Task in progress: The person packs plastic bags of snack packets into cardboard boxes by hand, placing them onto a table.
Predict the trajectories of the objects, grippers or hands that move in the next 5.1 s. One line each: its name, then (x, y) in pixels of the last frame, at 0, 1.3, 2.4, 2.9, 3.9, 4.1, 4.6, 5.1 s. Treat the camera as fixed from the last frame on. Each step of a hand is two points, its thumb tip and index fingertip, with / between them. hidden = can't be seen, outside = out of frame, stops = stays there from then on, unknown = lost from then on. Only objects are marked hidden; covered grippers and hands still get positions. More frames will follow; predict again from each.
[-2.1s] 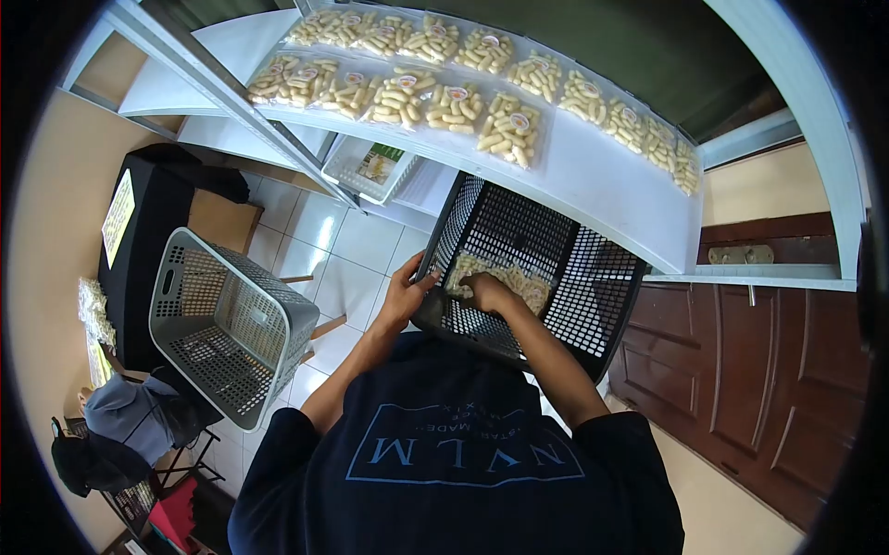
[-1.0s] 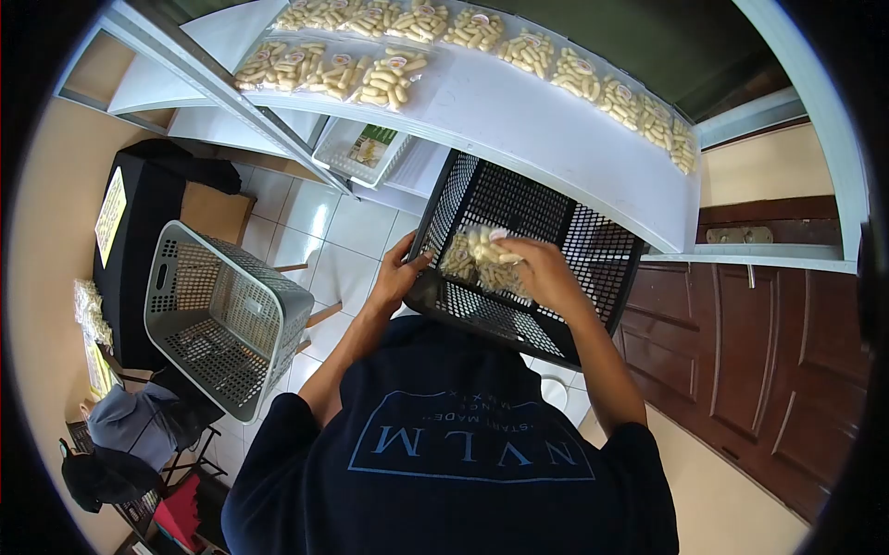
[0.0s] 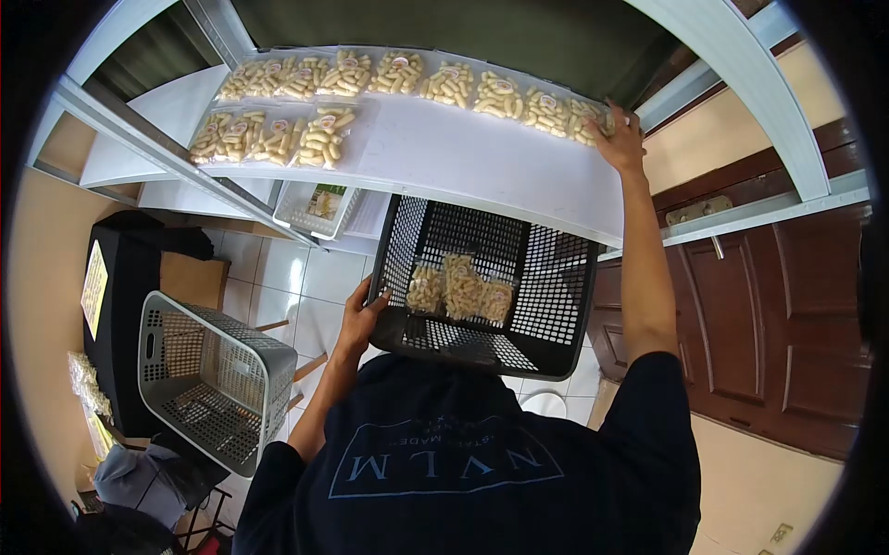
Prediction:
black plastic basket: (485, 286) (479, 283) (454, 279) (452, 279) (449, 274) (452, 289) (447, 291) (442, 281)
pair of clear snack bags: (600, 128) (497, 307) (480, 311) stops
pair of clear snack bags: (522, 104) (522, 104) (516, 160) (525, 199) (438, 297) (426, 304) stops
pair of clear snack bags: (306, 139) (306, 139) (306, 139) (306, 139) (306, 139) (306, 139) (317, 151) (461, 264)
left hand: (389, 294)/(384, 275) (388, 292)/(383, 274) (357, 285)/(355, 271) (357, 287)/(355, 271) (356, 285)/(355, 272) (357, 287)/(355, 273) (357, 288)/(354, 272) (347, 279)/(347, 268)
right hand: (587, 121)/(609, 106) (498, 310)/(509, 302) (499, 210)/(509, 168) (555, 217)/(538, 197) (444, 298)/(446, 286) (312, 224)/(317, 194) (321, 170)/(297, 154) (476, 281)/(464, 260)

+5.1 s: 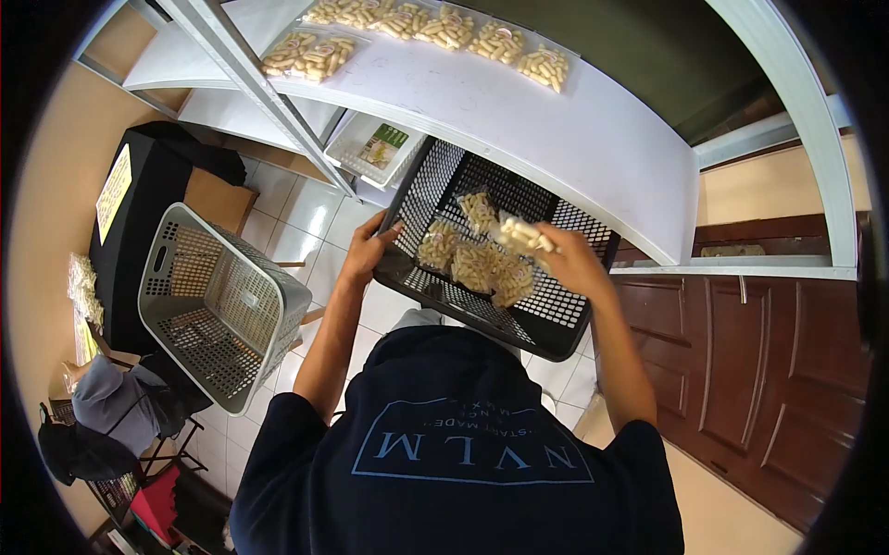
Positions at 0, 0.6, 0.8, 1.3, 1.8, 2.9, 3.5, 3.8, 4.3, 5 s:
black plastic basket: (496, 250) (479, 239) (481, 241) (467, 234) (458, 230) (460, 218) (446, 224) (449, 222) (458, 221) (443, 230)
pair of clear snack bags: (525, 236) (486, 249) (508, 275) hidden hidden hidden hidden hidden hidden hidden
pair of clear snack bags: (520, 54) (520, 54) (520, 54) (517, 49) (531, 112) (437, 239) hidden hidden hidden hidden
pair of clear snack bags: (424, 25) (424, 25) (424, 25) (424, 25) (424, 25) (424, 25) (426, 24) (501, 76) (416, 205) hidden
left hand: (401, 225)/(402, 214) (373, 208)/(373, 199) (374, 209)/(376, 202) (375, 213)/(377, 206) (376, 209)/(378, 196) stops
right hand: (537, 255)/(530, 232) (471, 261)/(467, 243) (470, 241)/(474, 230) (481, 64)/(509, 26) (500, 128)/(510, 95) (409, 254)/(419, 240) (391, 54)/(413, 28) (485, 99)/(496, 81) (430, 232)/(427, 215) (279, 98)/(289, 57)

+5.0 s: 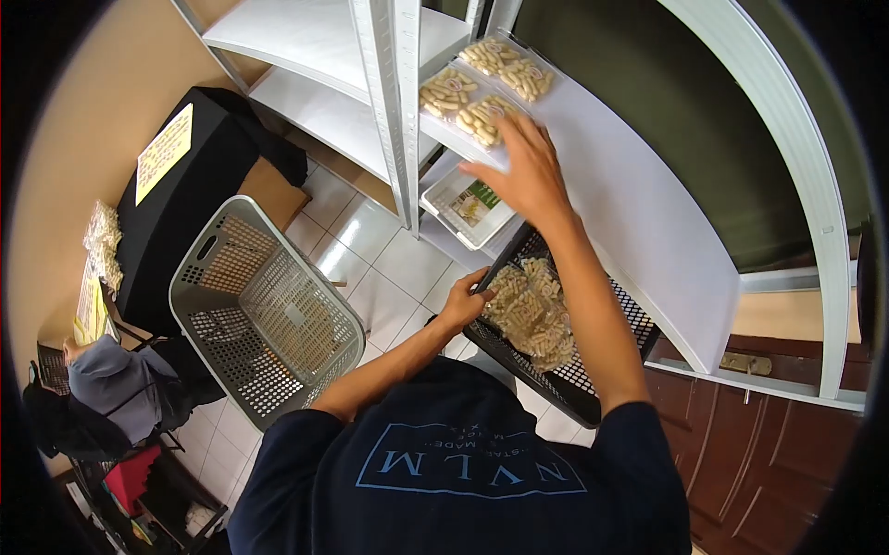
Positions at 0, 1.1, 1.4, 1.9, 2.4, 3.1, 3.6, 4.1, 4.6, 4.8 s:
black plastic basket: (553, 322) (565, 318) (565, 314) (555, 316) (545, 309) (567, 320) (568, 323) (561, 325) (558, 350) (553, 383)
pair of clear snack bags: (472, 108) (550, 311) (544, 302) hidden hidden hidden hidden hidden hidden hidden
pair of clear snack bags: (507, 68) (507, 68) (507, 68) (507, 68) (510, 76) (547, 326) (535, 325) hidden hidden hidden
left hand: (497, 291)/(495, 271) (498, 290)/(496, 271) (498, 291)/(497, 273) (497, 291)/(492, 272) (494, 291)/(489, 271) (499, 290)/(498, 272) (500, 290)/(497, 272) (511, 272)/(508, 250) (482, 310)/(501, 274) (469, 341)/(492, 312)
right hand: (470, 165)/(492, 122) (561, 325)/(558, 305) (552, 323)/(550, 302) (518, 170)/(526, 161) (486, 91)/(500, 71) (551, 324)/(553, 314) (529, 314)/(539, 297) (619, 362)/(623, 359) (591, 411)/(598, 401) (569, 444)/(577, 433)

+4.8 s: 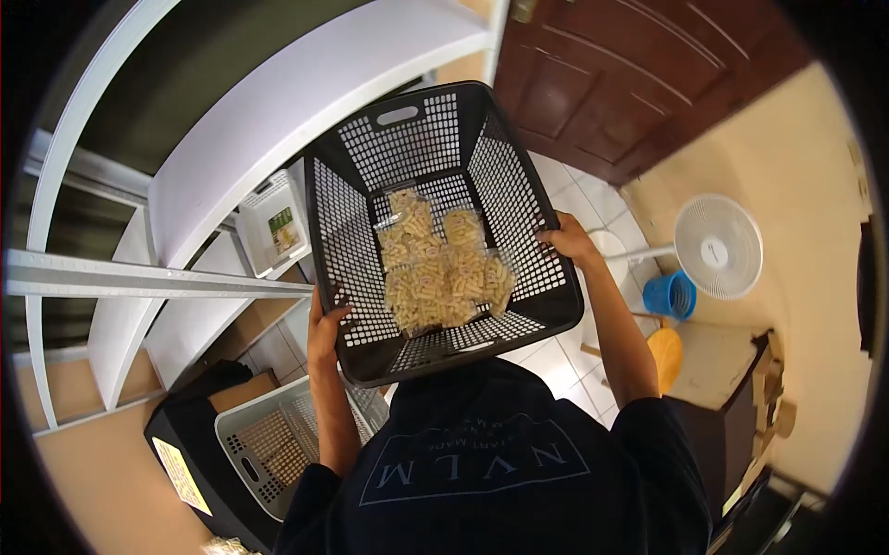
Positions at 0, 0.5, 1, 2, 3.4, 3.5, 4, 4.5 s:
black plastic basket: (439, 236) (443, 244) (449, 299) (454, 320) (446, 248) stops
left hand: (346, 311)/(333, 277) (334, 307)/(328, 279) (305, 376)/(313, 348) (293, 395)/(298, 356) (349, 267)/(352, 269) (346, 261)/(350, 264) (348, 250)/(345, 247) (413, 260)/(410, 254)
right hand: (541, 237)/(536, 223) (535, 286)/(538, 279) (541, 405)/(549, 386) (548, 427)/(556, 410) (529, 305)/(531, 301) (528, 304)/(531, 300) (525, 309)/(526, 306) (534, 319)/(536, 318)

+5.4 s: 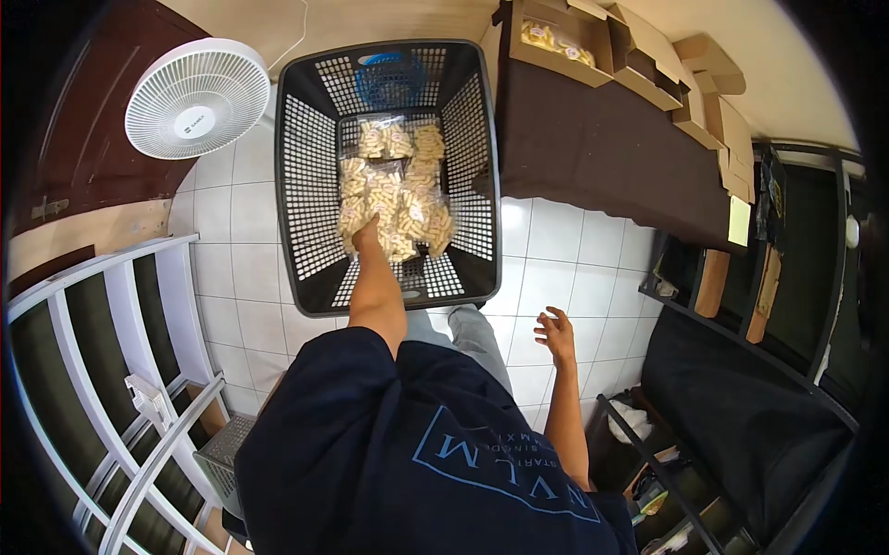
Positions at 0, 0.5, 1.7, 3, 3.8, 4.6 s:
clear bag of pale snacks: (356, 222) (363, 227) (715, 196) (701, 171) (610, 131) (579, 81)
left hand: (371, 210)/(366, 233) (371, 211)/(368, 211) (712, 202)/(705, 193) (695, 140)/(693, 147) (592, 96)/(588, 106) (564, 78)/(544, 68)
right hand: (542, 315)/(546, 308) (590, 330)/(587, 326) (722, 208)/(715, 197) (708, 143)/(701, 140) (642, 123)/(645, 135) (597, 76)/(584, 71)

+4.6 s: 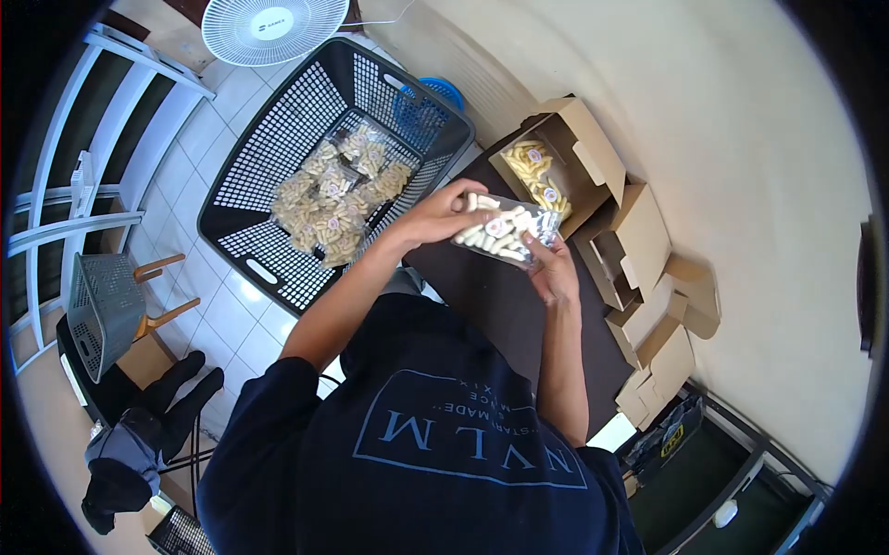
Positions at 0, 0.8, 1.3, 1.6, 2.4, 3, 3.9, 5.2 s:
clear bag of pale snacks: (503, 229) (529, 197) (556, 183) (564, 153) (564, 148) (564, 153) stops
left hand: (487, 217)/(487, 195) (507, 197)/(502, 186) (490, 162)/(485, 170) (418, 153)/(416, 159) (326, 213)/(322, 217) (342, 225)/(332, 201) (526, 196)/(528, 184) (349, 212)/(342, 202)
right hand: (528, 236)/(525, 223) (544, 207)/(538, 197) (572, 195)/(568, 185) (585, 158)/(582, 156) (534, 143)/(555, 128) (548, 131)/(556, 124) (661, 126)/(667, 125) (621, 206)/(639, 193)

